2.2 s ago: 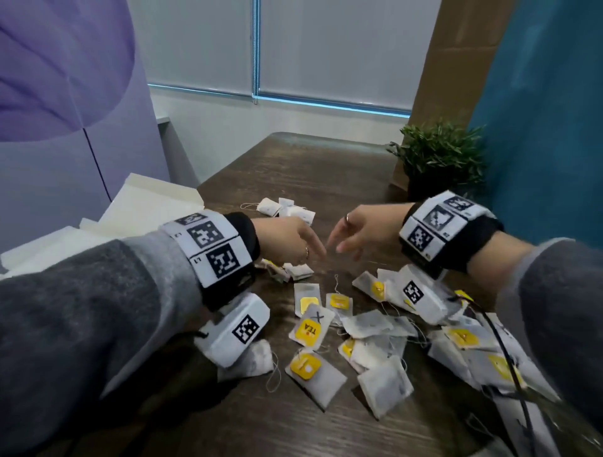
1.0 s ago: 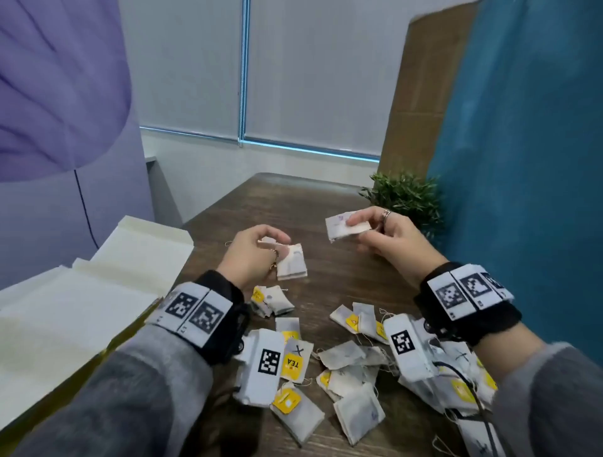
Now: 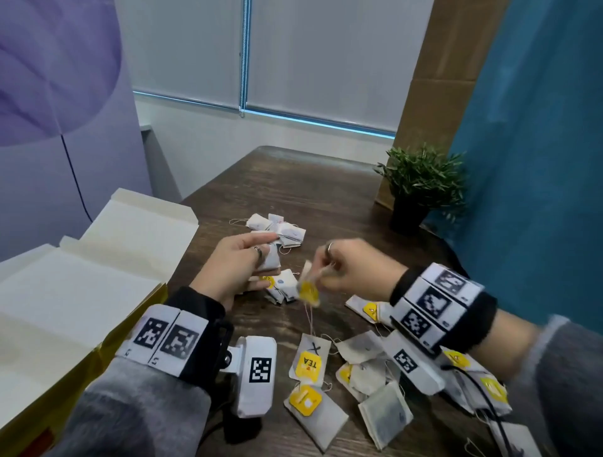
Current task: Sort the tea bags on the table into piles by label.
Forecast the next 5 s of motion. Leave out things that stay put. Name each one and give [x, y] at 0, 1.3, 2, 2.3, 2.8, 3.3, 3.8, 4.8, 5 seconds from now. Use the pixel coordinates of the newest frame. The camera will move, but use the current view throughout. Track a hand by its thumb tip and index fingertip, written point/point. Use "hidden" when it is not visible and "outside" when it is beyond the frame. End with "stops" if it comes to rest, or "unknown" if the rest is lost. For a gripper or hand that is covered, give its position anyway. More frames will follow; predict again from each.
white tea bag with yellow tag: hidden [337, 254] [333, 249] [331, 248] [328, 245] [337, 244] [348, 275] [370, 335] [364, 302]
white tea bag with string: [267, 256] [292, 227] [295, 262] [298, 266] [299, 247] [297, 238] [285, 252] [309, 266] [310, 264]
white tea bag with yellow tag: [308, 285] [322, 246] hidden hidden hidden hidden hidden hidden hidden
white tea bag with yellow tag: [363, 308] [363, 308] [365, 309] [344, 256] [347, 266] [333, 245] hidden hidden hidden
X-marked tea bag with yellow TEA tag: [310, 359] [310, 359] [310, 359] [310, 359] [310, 359] [310, 359] [313, 360] [307, 278] [310, 281]
plain white tea bag: [361, 347] [361, 347] [361, 347] [361, 347] [361, 347] [361, 347] [362, 347] [365, 349] [355, 309]
left hand: [268, 242]/[284, 233] [304, 251]/[308, 207] [289, 256]/[307, 252] [310, 264]/[320, 270] [314, 253]/[320, 249] [313, 256]/[317, 239] [287, 252]/[299, 239] [301, 275]/[317, 271] [308, 278]/[324, 275]
right hand: [317, 279]/[313, 274] [331, 247]/[336, 240] [359, 300]/[358, 294] [354, 257]/[353, 254] [341, 261]/[344, 264] [336, 242]/[350, 232] [313, 354]/[306, 341] [366, 347]/[364, 337] [363, 306]/[366, 296]

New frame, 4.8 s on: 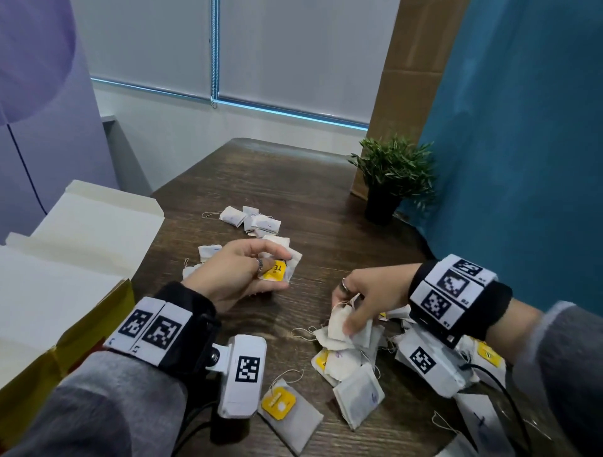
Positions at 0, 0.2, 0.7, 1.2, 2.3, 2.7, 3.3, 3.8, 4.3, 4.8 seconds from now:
white tea bag with yellow tag: [343, 320] [336, 289] [343, 256] [354, 261] [366, 335] [399, 271] [336, 205] [269, 224] [278, 229] [278, 229]
white tea bag with string: [282, 256] [282, 254] [290, 255] [294, 254] [308, 277] [311, 264] [234, 224] [245, 244] [239, 268] hidden
X-marked tea bag with yellow TEA tag: [279, 268] [281, 270] [289, 274] [293, 264] [313, 266] [304, 260] [231, 226] [240, 242] [236, 271] hidden
plain white tea bag: [339, 335] [329, 296] [312, 259] [346, 257] hidden hidden hidden hidden hidden hidden
plain white tea bag: [344, 364] [344, 364] [344, 364] [344, 364] [356, 357] [405, 296] [331, 215] hidden hidden hidden
white tea bag with purple mark: [359, 396] [359, 396] [359, 396] [359, 396] [359, 396] [359, 396] [359, 396] [359, 396] [359, 396] [383, 377]
left hand: [274, 266]/[290, 261] [282, 268]/[297, 264] [305, 266]/[312, 274] [297, 274]/[309, 259] [310, 282]/[319, 274] [303, 271]/[312, 245] [227, 228]/[235, 206] [239, 246]/[250, 223] [243, 280]/[255, 249] [324, 342]/[338, 314]
right hand: [340, 333]/[337, 323] [336, 293]/[339, 283] [342, 256]/[330, 246] [350, 261]/[345, 241] [360, 337]/[350, 328] [389, 269]/[393, 254] [335, 197]/[347, 188] [275, 216]/[275, 209] [294, 219]/[292, 209] [374, 367]/[353, 336]

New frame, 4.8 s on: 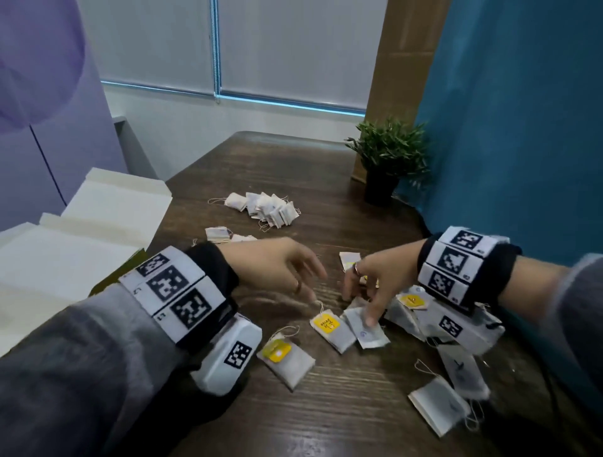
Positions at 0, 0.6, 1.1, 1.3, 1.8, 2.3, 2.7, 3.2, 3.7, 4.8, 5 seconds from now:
tea bag with torn yellow tag: [285, 361] [308, 308] [271, 230] [277, 245] [294, 240] [298, 244] [283, 245] [281, 253] [286, 250] [288, 259] [288, 260]
white tea bag with purple mark: [367, 327] [366, 297] [344, 190] [321, 200] [313, 209] [294, 215] [276, 222] [274, 229] [281, 221] [284, 232] [284, 233]
tea bag with yellow RELAX tag: [333, 331] [333, 331] [333, 331] [333, 331] [333, 331] [333, 331] [336, 331] [350, 342] [320, 236] [301, 239] [302, 241]
left hand: [315, 299]/[328, 277] [311, 304]/[316, 306] [279, 197]/[302, 211] [291, 224]/[297, 220] [291, 220]/[310, 222] [296, 208]/[317, 216] [289, 227]/[300, 225] [288, 234]/[299, 230] [306, 229]/[313, 226] [300, 237]/[309, 240] [300, 239]/[308, 239]
right hand: [363, 324]/[347, 301] [373, 301]/[370, 275] [351, 197]/[354, 191] [327, 205]/[329, 201] [316, 215]/[311, 209] [305, 221]/[303, 209] [327, 314]/[315, 299] [340, 350]/[321, 323] [318, 246]/[319, 241] [359, 275]/[354, 261] [358, 283]/[355, 266]

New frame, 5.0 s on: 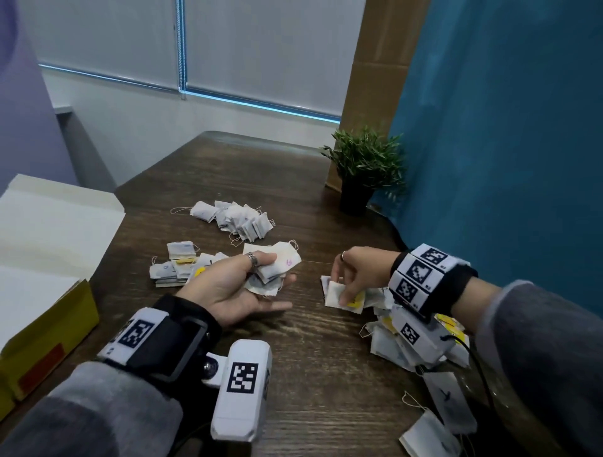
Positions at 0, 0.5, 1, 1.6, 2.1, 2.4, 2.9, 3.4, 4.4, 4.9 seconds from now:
tea bag with torn yellow tag: [264, 282] [262, 276] [269, 275] [261, 275] [255, 272] [259, 275] [260, 274] [257, 274] hidden hidden
white tea bag with purple mark: [261, 258] [258, 252] [264, 260] [260, 253] [255, 251] [260, 253] [261, 253] [259, 253] [268, 246] [265, 254]
white tea bag with yellow tag: [345, 297] [328, 232] [297, 249] [283, 262] [277, 261] [282, 265] [285, 266] [282, 265] [286, 259] [287, 274]
white tea bag with yellow tag: [330, 281] [330, 281] [330, 281] [337, 287] [326, 239] [366, 266] [371, 280] [388, 288] [332, 248] [348, 239]
plain white tea bag: [368, 291] [368, 291] [368, 291] [368, 291] [368, 291] [368, 291] [382, 295] [386, 298] hidden hidden
tea bag with dangling yellow tag: hidden hidden hidden hidden hidden hidden hidden hidden [315, 254] [327, 243]
left hand: [278, 259]/[287, 259] [272, 247]/[282, 251] [279, 238]/[293, 241] [274, 253]/[280, 250] [270, 252]/[277, 247] [273, 254]/[281, 244] [275, 253]/[282, 245] [273, 251]/[279, 246] [278, 250]/[285, 229] [277, 260]/[280, 253]
right hand: [338, 304]/[335, 285] [333, 247]/[335, 243] [294, 254]/[294, 231] [332, 289]/[331, 276] [328, 242]/[331, 239] [360, 263]/[366, 249] [363, 283]/[363, 269] [381, 289]/[382, 283] [324, 259]/[327, 242] [339, 236]/[337, 220]

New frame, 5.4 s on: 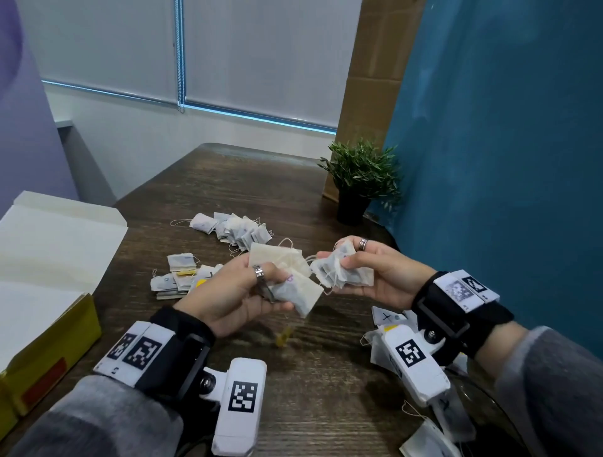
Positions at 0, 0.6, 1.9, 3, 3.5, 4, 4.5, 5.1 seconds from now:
white tea bag with purple mark: [277, 264] [258, 242] [265, 248] [270, 264] [264, 271] [263, 262] [259, 261] [260, 266]
white tea bag with yellow tag: [299, 291] [280, 263] [282, 258] hidden hidden hidden hidden hidden
white tea bag with yellow tag: [345, 268] [326, 300] [328, 271] [317, 256] [309, 273] [304, 275] [334, 302] [346, 277]
tea bag with dangling yellow tag: [326, 271] [308, 305] [313, 276] [302, 259] [294, 279] [289, 285] [321, 311] [334, 317]
left hand: [292, 276]/[299, 262] [267, 257]/[283, 247] [268, 257]/[276, 222] [277, 242]/[281, 230] [269, 254]/[277, 237] [279, 258]/[274, 236] [265, 261]/[272, 241] [266, 262]/[272, 241]
right hand: [339, 264]/[338, 250] [314, 300]/[312, 279] [317, 271]/[321, 251] [306, 256]/[309, 240] [303, 267]/[298, 249] [307, 270]/[285, 252] [338, 298]/[318, 284] [352, 272]/[351, 264]

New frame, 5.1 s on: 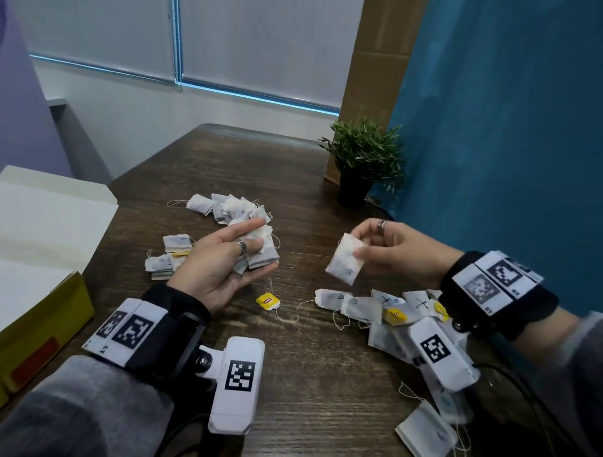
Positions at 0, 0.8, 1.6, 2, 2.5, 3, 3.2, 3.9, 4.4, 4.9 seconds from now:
white tea bag with purple mark: [256, 247] [254, 249] [252, 245] [268, 245] [309, 243] [304, 234] [291, 241] [279, 249] [270, 242] [254, 235]
tea bag with dangling yellow tag: [333, 300] [327, 306] [326, 273] [329, 277] stops
left hand: [263, 243]/[269, 221] [256, 229]/[272, 221] [245, 258]/[269, 219] [273, 265]/[275, 203] [264, 244]/[270, 198] [262, 232]/[277, 207] [280, 229]/[293, 217] [288, 248]/[289, 223] [275, 237]/[277, 219] [258, 231]/[257, 212]
right hand: [352, 254]/[350, 246] [327, 309]/[313, 289] [334, 247]/[350, 243] [285, 227]/[285, 223] [302, 251]/[306, 228] [304, 235]/[302, 216] [283, 237]/[287, 221] [273, 232]/[275, 231] [330, 310]/[326, 299] [334, 304]/[331, 291]

